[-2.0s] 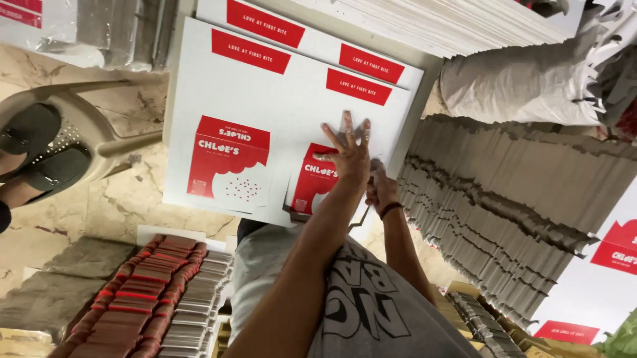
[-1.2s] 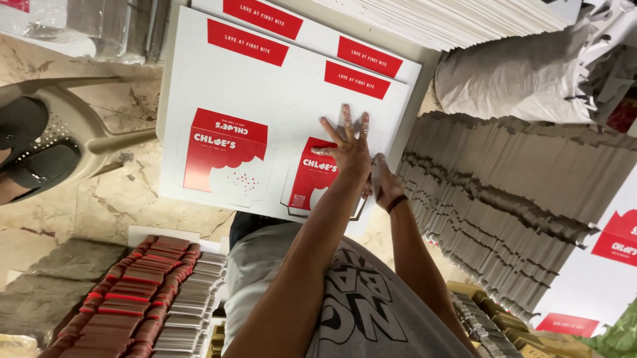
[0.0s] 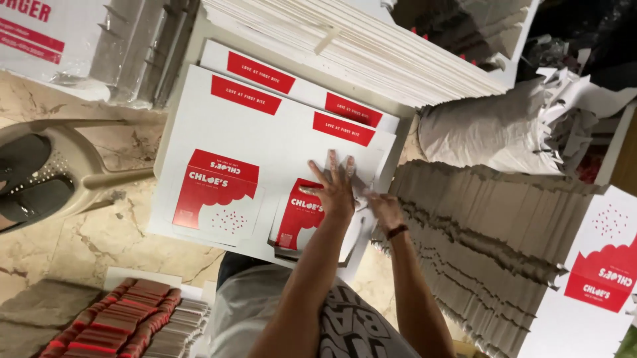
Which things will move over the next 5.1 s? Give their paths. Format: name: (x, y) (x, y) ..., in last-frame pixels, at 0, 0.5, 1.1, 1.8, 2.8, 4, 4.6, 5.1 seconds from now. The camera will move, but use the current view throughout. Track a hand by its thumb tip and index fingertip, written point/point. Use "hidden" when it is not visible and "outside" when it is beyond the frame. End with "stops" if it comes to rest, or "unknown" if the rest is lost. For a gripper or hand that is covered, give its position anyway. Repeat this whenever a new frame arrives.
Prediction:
red and white printed die-cut cardboard sheet: (271, 169) (270, 167) (271, 169) (272, 173) (279, 170) (279, 167) (273, 180) (284, 170)
left hand: (347, 197)/(350, 156) (349, 196)/(349, 159) (357, 185)/(360, 150) (356, 189)/(366, 171) (226, 213)/(252, 184) (220, 196)/(238, 189) (161, 200)/(162, 208) (170, 179)/(179, 195)
right hand: (365, 187)/(366, 196) (367, 162)/(378, 181) (366, 168)/(372, 185) (375, 150)/(379, 161) (243, 234)/(245, 247) (184, 234)/(176, 240) (176, 218)/(186, 237) (181, 195)/(204, 200)

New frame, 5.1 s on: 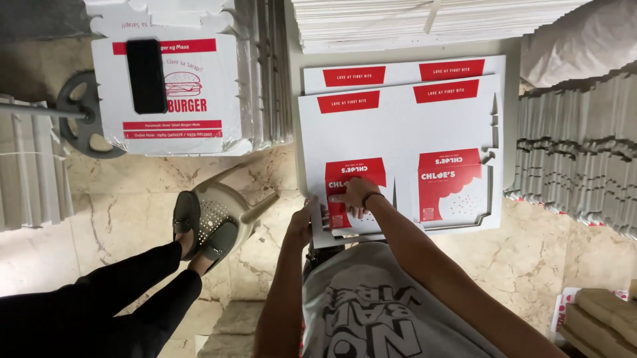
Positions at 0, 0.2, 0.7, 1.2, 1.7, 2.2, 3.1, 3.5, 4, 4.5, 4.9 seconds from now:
left hand: (316, 196)/(324, 207) (324, 190)/(333, 199) (314, 186)/(329, 190) (303, 163)/(314, 178) (309, 154)/(324, 172) (325, 163)/(329, 164) (374, 171)/(354, 139) (379, 163)/(358, 130) (383, 163)/(359, 130) (369, 162)/(359, 127) (372, 162)/(359, 126)
right hand: (328, 206)/(343, 204) (327, 206)/(341, 205) (315, 175)/(334, 189) (317, 173)/(333, 193) (316, 161)/(325, 167) (321, 169)/(330, 162) (379, 204)/(399, 200) (384, 184)/(381, 197) (388, 178)/(383, 182) (393, 173)/(391, 188) (399, 175)/(394, 186)

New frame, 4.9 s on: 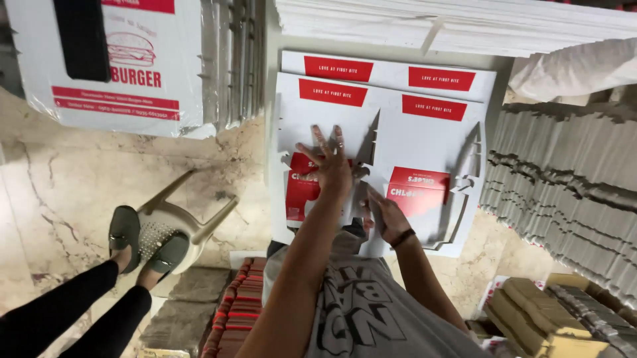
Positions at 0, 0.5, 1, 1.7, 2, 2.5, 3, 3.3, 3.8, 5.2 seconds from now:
red and white printed die-cut cardboard sheet: (376, 161) (369, 161) (371, 160) (371, 162) (371, 159) (373, 166) (369, 160) (370, 157) (364, 167) (367, 152)
left hand: (344, 167)/(336, 128) (365, 186)/(357, 200) (375, 171)/(372, 184) (379, 186)/(378, 190) (372, 164)/(381, 178) (392, 163)/(401, 187) (388, 201)/(378, 212) (333, 250)/(324, 235) (397, 113)/(388, 89) (348, 219)/(349, 216)
right hand: (368, 189)/(362, 198) (359, 194)/(359, 207) (377, 176)/(387, 194) (382, 177)/(392, 193) (383, 179)/(387, 190) (371, 167)/(379, 154) (377, 156)/(381, 154) (409, 227)/(402, 243) (367, 224)/(357, 217) (395, 103)/(411, 57)

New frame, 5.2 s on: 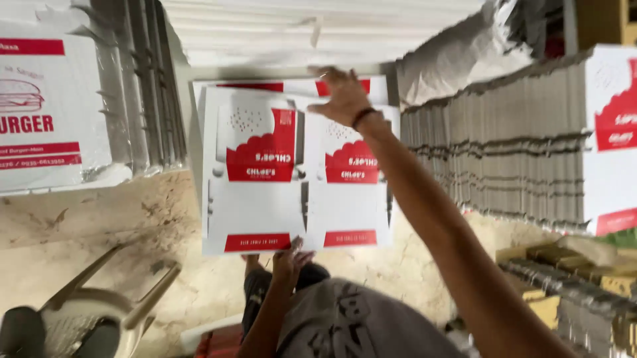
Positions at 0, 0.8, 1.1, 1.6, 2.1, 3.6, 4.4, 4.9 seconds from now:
red and white printed die-cut cardboard sheet: (302, 174) (287, 167) (288, 168) (286, 168) (281, 166) (281, 172) (288, 163) (287, 171)
left hand: (300, 242)/(300, 240) (358, 233)/(353, 239) (378, 198)/(370, 169) (368, 209)/(375, 192) (367, 210)/(375, 198) (351, 206)/(350, 197) (344, 223)/(347, 209) (350, 224)/(352, 207)
right hand: (309, 114)/(312, 74) (385, 216)/(380, 212) (382, 219)/(383, 218) (384, 214)/(386, 212) (378, 214)/(381, 215) (382, 220)/(368, 234) (332, 228)/(328, 236) (324, 234)/(322, 244)

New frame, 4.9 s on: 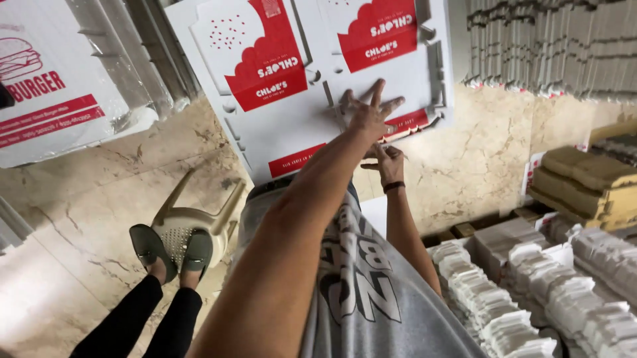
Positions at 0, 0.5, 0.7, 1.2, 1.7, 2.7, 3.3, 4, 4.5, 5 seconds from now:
red and white printed die-cut cardboard sheet: (318, 75) (314, 80) (313, 68) (316, 67) (307, 69) (313, 62) (322, 70) (323, 70) (332, 67) (324, 72)
red and white Chloe's box blank: hidden hidden hidden hidden hidden hidden (389, 53) (386, 53) (409, 54) outside
long thin cardboard waste strip: hidden hidden hidden hidden hidden hidden (459, 32) (441, 26) (449, 18) (422, 31)
left hand: (397, 130)/(400, 107) (367, 122)/(393, 103) (380, 113)/(391, 105) (366, 112)/(398, 100) (369, 126)/(403, 106) (435, 130)/(430, 126) (433, 128)/(427, 128) (420, 141)/(410, 129) (427, 144)/(404, 146) (440, 125)/(441, 110)
right hand: (369, 143)/(368, 153) (354, 150)/(355, 162) (335, 139)/(342, 151) (345, 139)/(350, 154) (337, 155)/(342, 173) (474, 99)/(451, 105) (445, 97)/(441, 98) (431, 109)/(424, 125) (453, 102)/(453, 104) outside

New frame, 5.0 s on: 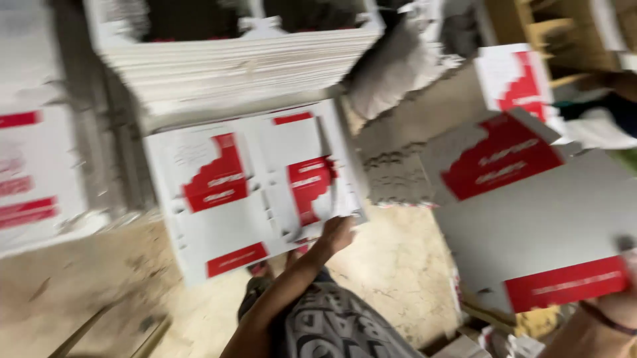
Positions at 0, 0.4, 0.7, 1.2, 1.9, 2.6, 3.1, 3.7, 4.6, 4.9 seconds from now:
red and white Chloe's box blank: (527, 204) (574, 112) (531, 126) hidden hidden hidden hidden hidden hidden hidden
left hand: (355, 232)/(354, 221) (257, 241)/(245, 224) (184, 284)/(169, 275) (194, 272)/(174, 274) (183, 270)/(172, 266) (272, 234)/(246, 204) (274, 236)/(254, 203) (261, 247)/(260, 210) (265, 248)/(257, 213) (273, 248)/(258, 212)
right hand: (605, 268)/(595, 251) (603, 172)/(593, 172) (574, 172)/(561, 172) unknown

